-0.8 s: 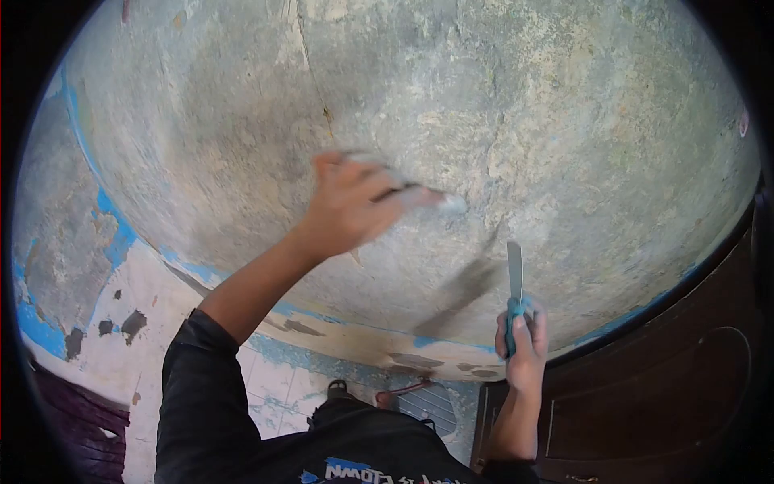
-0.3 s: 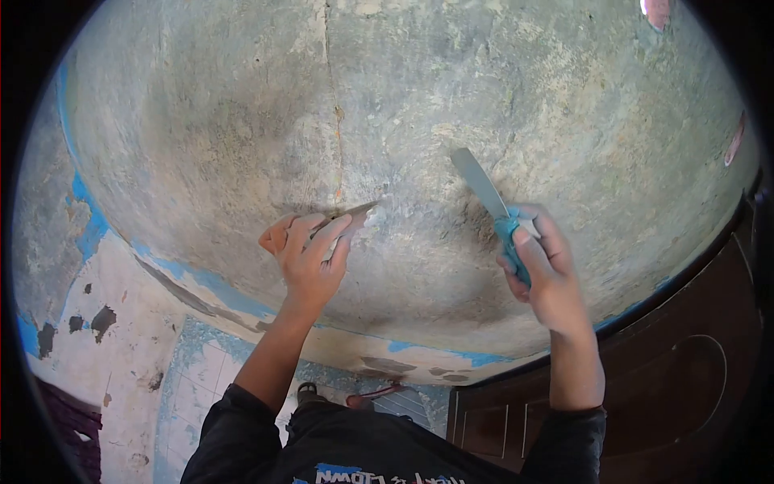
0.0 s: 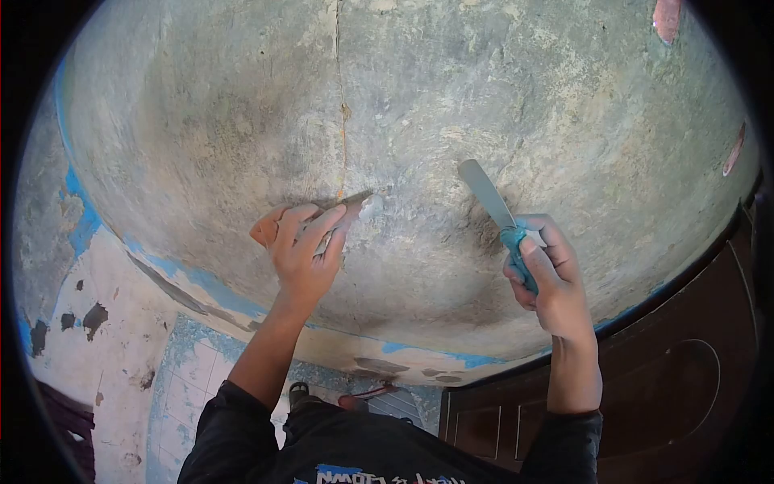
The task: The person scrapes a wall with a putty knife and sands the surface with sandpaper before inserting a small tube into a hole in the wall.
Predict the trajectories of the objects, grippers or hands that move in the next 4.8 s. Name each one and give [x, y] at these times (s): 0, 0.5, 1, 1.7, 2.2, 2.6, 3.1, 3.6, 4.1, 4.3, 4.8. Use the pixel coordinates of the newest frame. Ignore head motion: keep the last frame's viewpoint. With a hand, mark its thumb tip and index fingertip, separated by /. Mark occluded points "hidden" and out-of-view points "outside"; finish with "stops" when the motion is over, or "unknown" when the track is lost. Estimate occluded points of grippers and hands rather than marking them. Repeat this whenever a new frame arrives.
blue-handled putty knife: [509, 229] [515, 223] [512, 222] [497, 242] [400, 365] [324, 363] [311, 347] stops
orange-handled scraper with filler: [312, 219] [326, 207] [325, 207] [323, 206] [304, 261] [250, 288] [239, 274] [255, 272] [264, 275] [267, 278] [269, 278]
left hand: [338, 228]/[340, 212] [349, 214]/[353, 200] [350, 215]/[356, 200] [347, 216]/[355, 199] [315, 274]/[322, 266] [259, 297]/[263, 292] [246, 278]/[247, 281] [261, 273]/[264, 274] [270, 272]/[273, 276] stops
right hand: [528, 234]/[511, 226] [533, 231]/[516, 224] [531, 230]/[513, 224] [513, 250]/[499, 243] [410, 365]/[402, 366] [330, 362]/[326, 362] [309, 350]/[309, 347] [313, 347]/[313, 344] [308, 346]/[308, 344] stops

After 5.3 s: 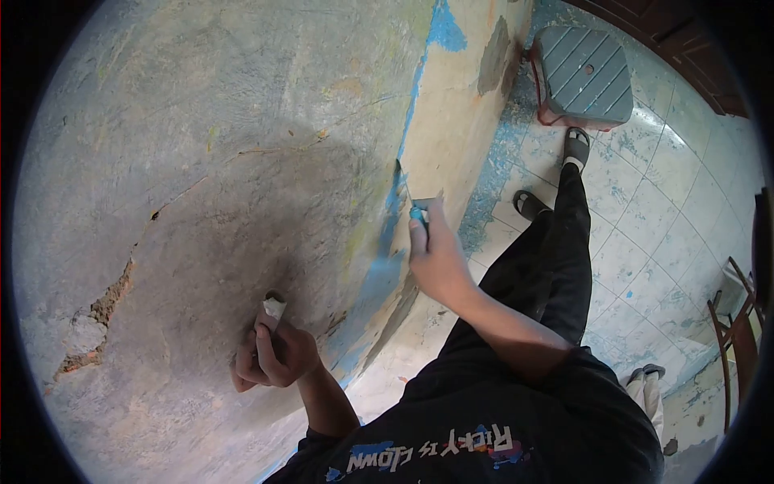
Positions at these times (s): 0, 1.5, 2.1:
blue-handled putty knife: [414, 209] [417, 200] [420, 193]
right hand: [416, 222]/[420, 210] [419, 215]/[422, 205] [420, 207]/[424, 198]

